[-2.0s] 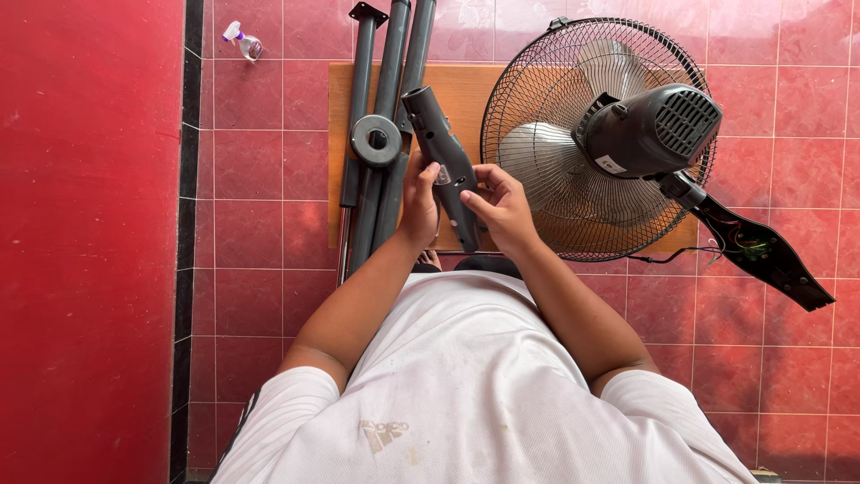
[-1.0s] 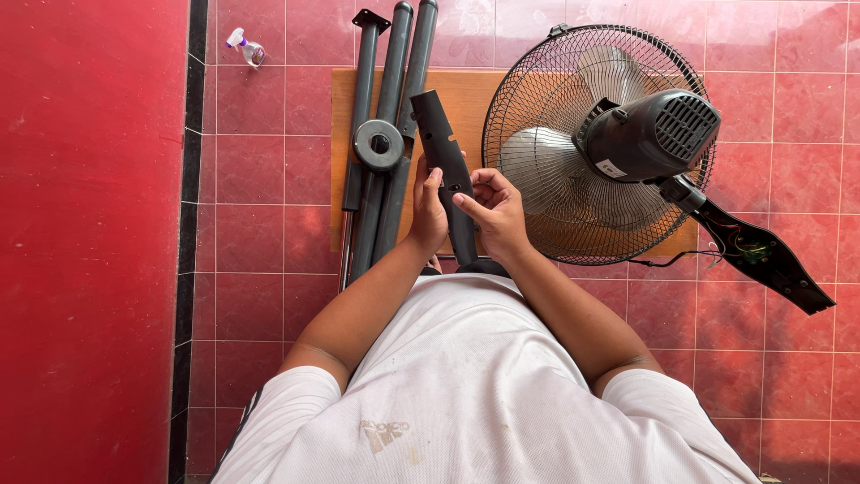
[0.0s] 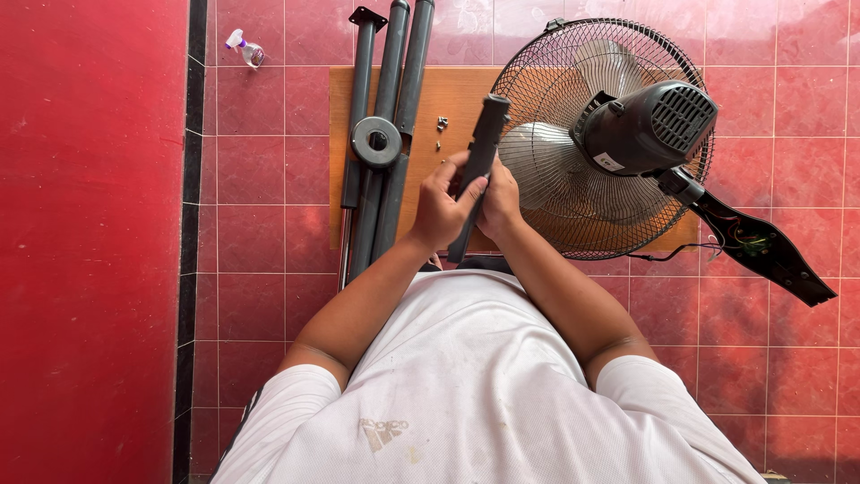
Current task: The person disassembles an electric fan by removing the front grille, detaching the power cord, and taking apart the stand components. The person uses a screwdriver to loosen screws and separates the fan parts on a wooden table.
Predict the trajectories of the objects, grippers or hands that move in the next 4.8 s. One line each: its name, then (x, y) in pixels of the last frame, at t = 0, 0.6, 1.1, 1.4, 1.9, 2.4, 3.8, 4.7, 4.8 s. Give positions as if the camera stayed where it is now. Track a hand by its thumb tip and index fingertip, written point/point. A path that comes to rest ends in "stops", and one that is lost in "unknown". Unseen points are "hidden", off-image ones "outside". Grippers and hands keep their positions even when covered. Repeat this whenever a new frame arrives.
black plastic housing cover: (478, 168) (483, 167) (388, 169) (399, 189) (409, 204) (410, 206) (427, 201) (421, 195) (422, 193)
left hand: (482, 182)/(476, 159) (481, 184)/(476, 155) (363, 161)/(374, 142) (378, 177)/(390, 165) (388, 191)/(400, 179) (390, 191)/(405, 182) (408, 187)/(421, 178) (402, 180)/(416, 171) (403, 176)/(418, 168)
right hand: (497, 154)/(474, 158) (499, 155)/(477, 158) (484, 189)/(470, 175) (455, 195)/(452, 201) (444, 175)/(447, 176) (438, 208)/(443, 206) (474, 218)/(465, 198) (445, 223)/(454, 193) (441, 222)/(448, 191)

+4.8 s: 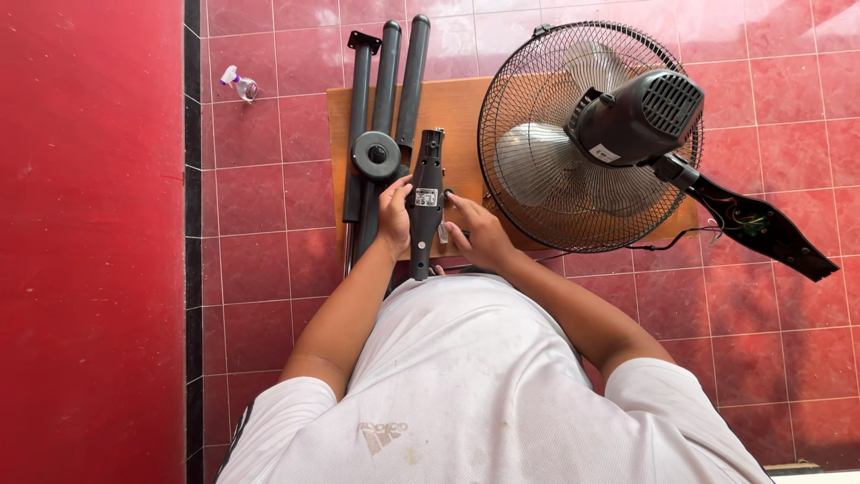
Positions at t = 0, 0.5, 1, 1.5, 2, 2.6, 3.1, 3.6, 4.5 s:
black plastic housing cover: (426, 202) (409, 200) (383, 211) (382, 212) (384, 210) (372, 214) stops
black-handled screwdriver: (480, 230) (480, 230) (480, 230) (480, 230) (480, 230) (480, 230) (480, 230) (523, 264) (743, 381)
left hand: (407, 186)/(421, 177) (422, 221)/(388, 187) (372, 234)/(359, 197) (374, 238)/(361, 200) (404, 224)/(391, 192) (475, 247)/(485, 229) (474, 244)/(482, 235) (492, 265)/(495, 263) (691, 371)/(688, 377)
right hand: (449, 226)/(453, 195) (413, 233)/(410, 208) (401, 196)/(411, 169) (403, 199)/(413, 174) (454, 224)/(458, 207) (510, 253)/(504, 234) (512, 255)/(507, 246) (539, 271)/(536, 268) (716, 383)/(707, 370)

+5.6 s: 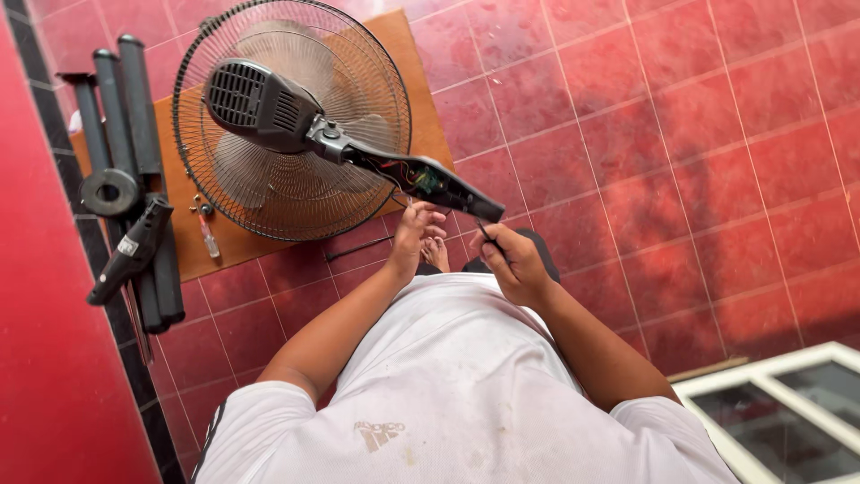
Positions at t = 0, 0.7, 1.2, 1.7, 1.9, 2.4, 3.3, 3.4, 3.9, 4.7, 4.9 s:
black-handled screwdriver: (490, 241) (531, 140) (452, 144) (449, 143) (456, 141) (475, 160) (477, 169) (477, 166) (479, 161) (483, 156) (491, 151)
left hand: (423, 214)/(433, 209) (416, 193)/(436, 169) (418, 192)/(420, 175) (435, 189)/(427, 178) (437, 186)/(427, 178) (437, 189)/(434, 181) (432, 189)/(442, 181) (427, 189)/(444, 183) (438, 183)/(446, 177) (442, 178)/(444, 199) (439, 176)/(429, 192)
right hand: (486, 245)/(478, 246) (525, 148)/(523, 156) (447, 158)/(431, 158) (440, 154)/(427, 160) (450, 154)/(435, 159) (470, 177)/(452, 171) (469, 193)/(451, 168) (470, 191)/(451, 167) (471, 185)/(453, 161) (474, 179)/(456, 156) (478, 177)/(461, 153)

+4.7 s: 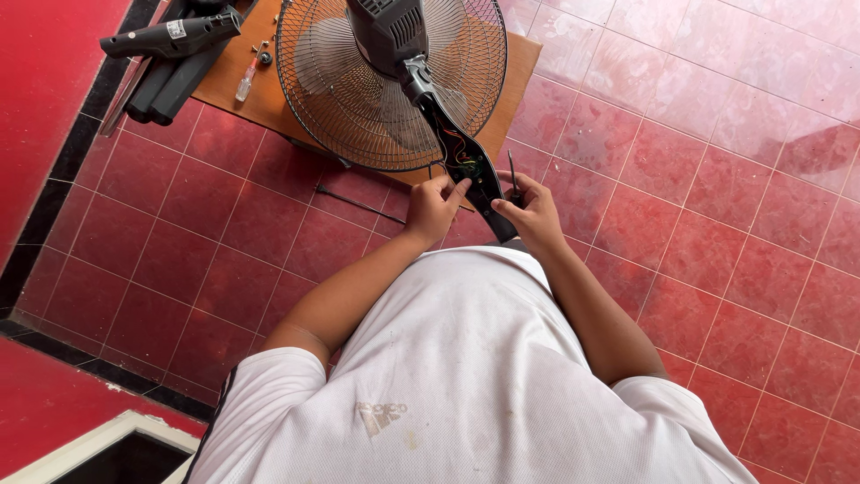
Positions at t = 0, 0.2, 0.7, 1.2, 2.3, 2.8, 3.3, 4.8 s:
black-handled screwdriver: (515, 191) (524, 192) (559, 174) (533, 193) (460, 177) (464, 172) (467, 173) (479, 197)
left hand: (469, 183)/(457, 201) (469, 178)/(452, 183) (500, 161)/(499, 151) (492, 146)/(495, 132) (463, 119)/(486, 90) (463, 120)/(484, 90) (468, 131)/(486, 110) (470, 173)/(486, 164)
right hand: (493, 202)/(494, 175) (498, 202)/(501, 175) (533, 185)/(541, 163) (528, 173)/(542, 165) (454, 175)/(495, 155) (457, 171)/(506, 151) (458, 171)/(502, 149) (471, 193)/(501, 176)

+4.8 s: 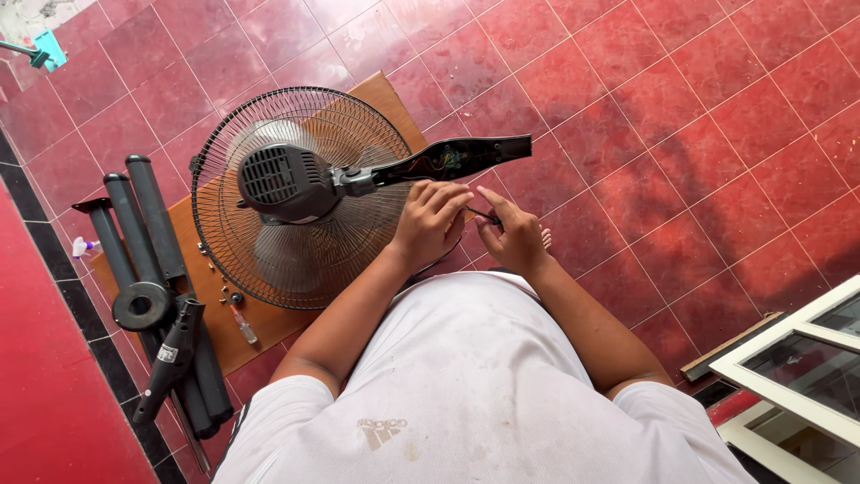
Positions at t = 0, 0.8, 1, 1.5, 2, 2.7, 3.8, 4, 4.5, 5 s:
black-handled screwdriver: (488, 216) (732, 88) (739, 58) outside outside outside (380, 38) (390, 37) (399, 35) (359, 34)
left hand: (464, 212)/(469, 194) (679, 101)/(686, 87) (675, 79)/(674, 68) outside (476, 0)/outside (433, 41)/(425, 46) (392, 90)/(386, 101) (403, 93)/(397, 103) (412, 98)/(407, 105) (376, 101)/(370, 106)
right hand: (476, 219)/(481, 187) (675, 114)/(668, 107) (676, 87)/(672, 80) outside (494, 10)/(478, 5) (444, 29)/(436, 37) (386, 84)/(377, 89) (391, 85)/(385, 92) (399, 84)/(397, 93) (367, 81)/(358, 85)

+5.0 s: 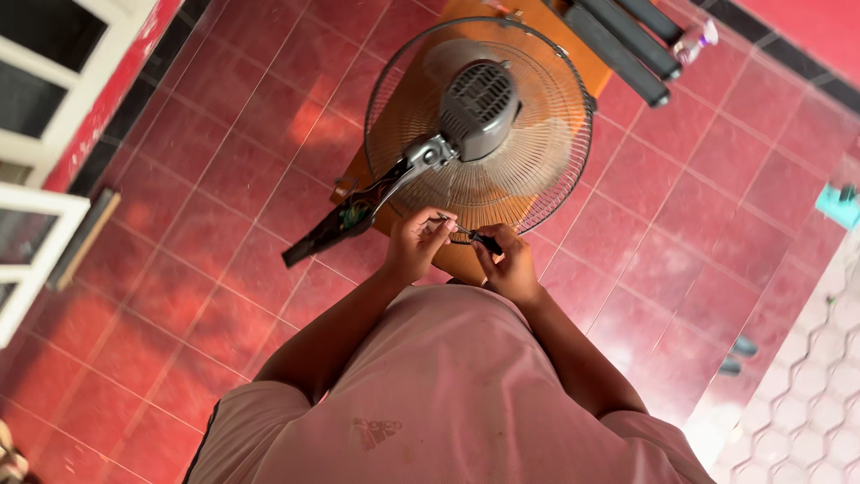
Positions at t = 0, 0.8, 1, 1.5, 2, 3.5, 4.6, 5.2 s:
black-handled screwdriver: (482, 239) (669, 237) (670, 206) (602, 93) (563, 83) (581, 75) stops
clear and red screwdriver: (471, 11) (471, 11) (471, 11) (471, 11) (471, 11) (474, 18) (569, 75) hidden
left hand: (450, 222)/(455, 219) (669, 218)/(669, 205) (669, 189)/(667, 170) (638, 107)/(635, 93) (616, 60)/(611, 48) (590, 4)/outside (587, 136)/(583, 117) (566, 181)/(530, 174)
right hand: (476, 244)/(481, 235) (678, 239)/(678, 230) (679, 206)/(679, 197) (608, 91)/(609, 87) (573, 79)/(570, 71) (489, 5)/outside (580, 62)/(570, 37) (577, 107)/(569, 90)

